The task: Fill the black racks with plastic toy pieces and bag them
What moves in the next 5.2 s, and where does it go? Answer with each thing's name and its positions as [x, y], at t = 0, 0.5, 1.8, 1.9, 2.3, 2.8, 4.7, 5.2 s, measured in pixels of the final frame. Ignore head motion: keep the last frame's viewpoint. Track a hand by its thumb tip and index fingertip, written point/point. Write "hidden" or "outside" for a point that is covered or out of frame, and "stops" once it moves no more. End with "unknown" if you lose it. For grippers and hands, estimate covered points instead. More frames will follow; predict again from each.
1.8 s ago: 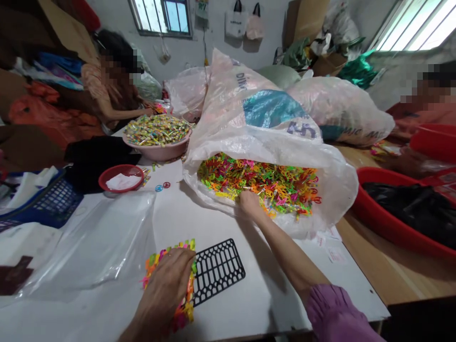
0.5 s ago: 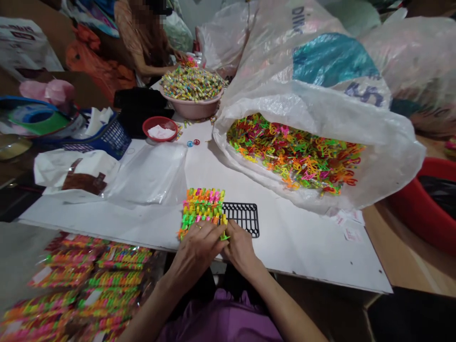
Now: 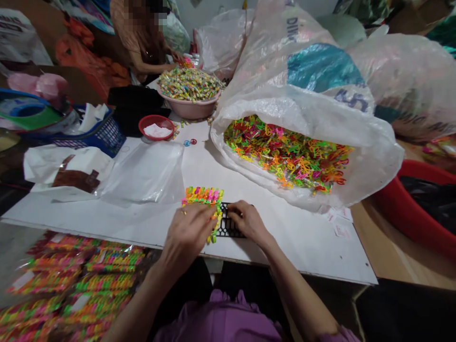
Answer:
black plastic rack with toy pieces: [216, 218] [221, 220] [219, 226] [217, 225] [219, 226] [218, 227] hidden hidden
orange and red toy piece bunch: hidden hidden [255, 191] [249, 189] [227, 197] [237, 197] hidden hidden
left hand: [215, 221]/[219, 210] [218, 210]/[221, 208] [218, 212]/[220, 209] [219, 212]/[222, 209] [227, 201]/[219, 186] [224, 199]/[219, 188] unknown
right hand: [228, 216]/[224, 212] [222, 214]/[218, 213] [259, 194]/[261, 195] [251, 195]/[252, 195] [227, 209]/[231, 207] [229, 209]/[232, 208] [256, 172]/[246, 166] unknown

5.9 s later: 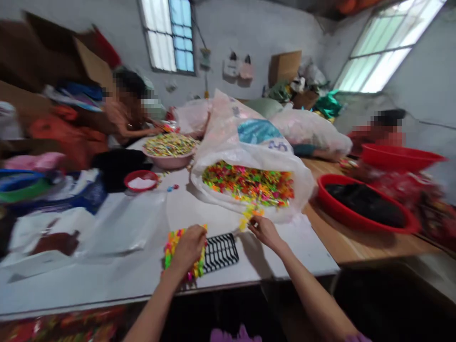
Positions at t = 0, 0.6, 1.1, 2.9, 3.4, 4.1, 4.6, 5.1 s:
black plastic rack with toy pieces: [202, 255] [206, 238] [207, 233] hidden hidden [210, 240] [210, 243] [212, 243]
yellow toy piece bunch: [249, 219] [233, 228] [214, 239] hidden hidden hidden hidden hidden
yellow, green and orange toy piece bunch: hidden hidden hidden hidden hidden [232, 213] [233, 214] [225, 222]
left hand: [204, 236]/[207, 238] [208, 222]/[209, 223] [207, 221]/[209, 222] unknown
right hand: [252, 227]/[250, 227] [234, 236]/[234, 236] [214, 248]/[213, 247] [240, 203]/[237, 198] [232, 216]/[224, 218] [239, 212]/[234, 210] [240, 214]/[238, 214] [227, 229]/[227, 227]

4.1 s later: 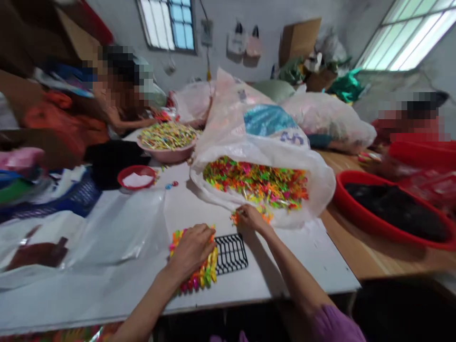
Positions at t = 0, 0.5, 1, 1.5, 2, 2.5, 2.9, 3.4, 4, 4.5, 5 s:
black plastic rack with toy pieces: [211, 257] [211, 260] [213, 262] [212, 262] [208, 264] [210, 261] [212, 263] [211, 269] [211, 269] [209, 267] [208, 261]
yellow, green and orange toy piece bunch: [237, 218] [238, 219] [229, 231] [231, 240] [221, 247] hidden hidden hidden hidden hidden hidden
orange and yellow toy piece bunch: hidden hidden [266, 219] [266, 219] [266, 219] [265, 213] [244, 231] [244, 228] [228, 226] [227, 226] [226, 251]
left hand: [216, 244]/[218, 238] [216, 245]/[217, 244] [220, 246]/[217, 240] [216, 239]/[211, 237] [224, 246]/[224, 241] [221, 248]/[220, 248] [222, 248]/[220, 247] [222, 254]/[221, 254] [221, 253]/[221, 254] [219, 246]/[219, 248] [230, 260]/[224, 255]
right hand: [245, 217]/[239, 214] [245, 219]/[243, 218] [232, 239]/[231, 236] [231, 248]/[227, 244] [220, 250]/[218, 247] [265, 214]/[262, 205] [263, 220]/[259, 213] [254, 229]/[254, 230] [235, 211]/[236, 217] [233, 233]/[233, 232] [229, 259]/[226, 257]

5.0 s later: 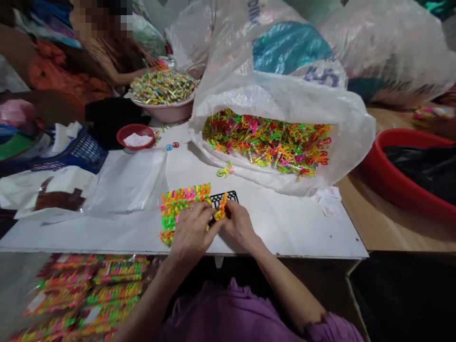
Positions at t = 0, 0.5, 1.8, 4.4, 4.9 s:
orange and yellow toy piece bunch: [222, 207] [227, 215] hidden hidden hidden
left hand: [222, 215]/[217, 210] [215, 227]/[212, 216] [209, 230]/[216, 223] unknown
right hand: [225, 214]/[222, 213] [224, 223]/[220, 221] [264, 174]/[259, 172] unknown

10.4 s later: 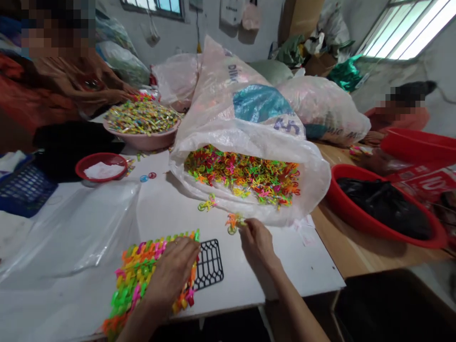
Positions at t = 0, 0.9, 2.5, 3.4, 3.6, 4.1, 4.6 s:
black plastic rack with toy pieces: [167, 276] [166, 266] [170, 264] [170, 271] stops
orange and green toy piece bunch: [235, 222] [209, 251] hidden hidden hidden hidden hidden
green and red toy piece bunch: hidden hidden [241, 188] [216, 223] [209, 233] [201, 230] hidden
pink toy piece: hidden hidden hidden [224, 221] [224, 221] [224, 221] [213, 206]
left hand: [199, 250]/[202, 250] [221, 256]/[214, 254] [190, 287]/[201, 273] [194, 249]/[198, 242] [200, 241]/[205, 235] [207, 238]/[207, 240] [205, 241]/[206, 245]
right hand: [247, 221]/[246, 220] [208, 272]/[216, 268] [241, 193]/[241, 194] unknown

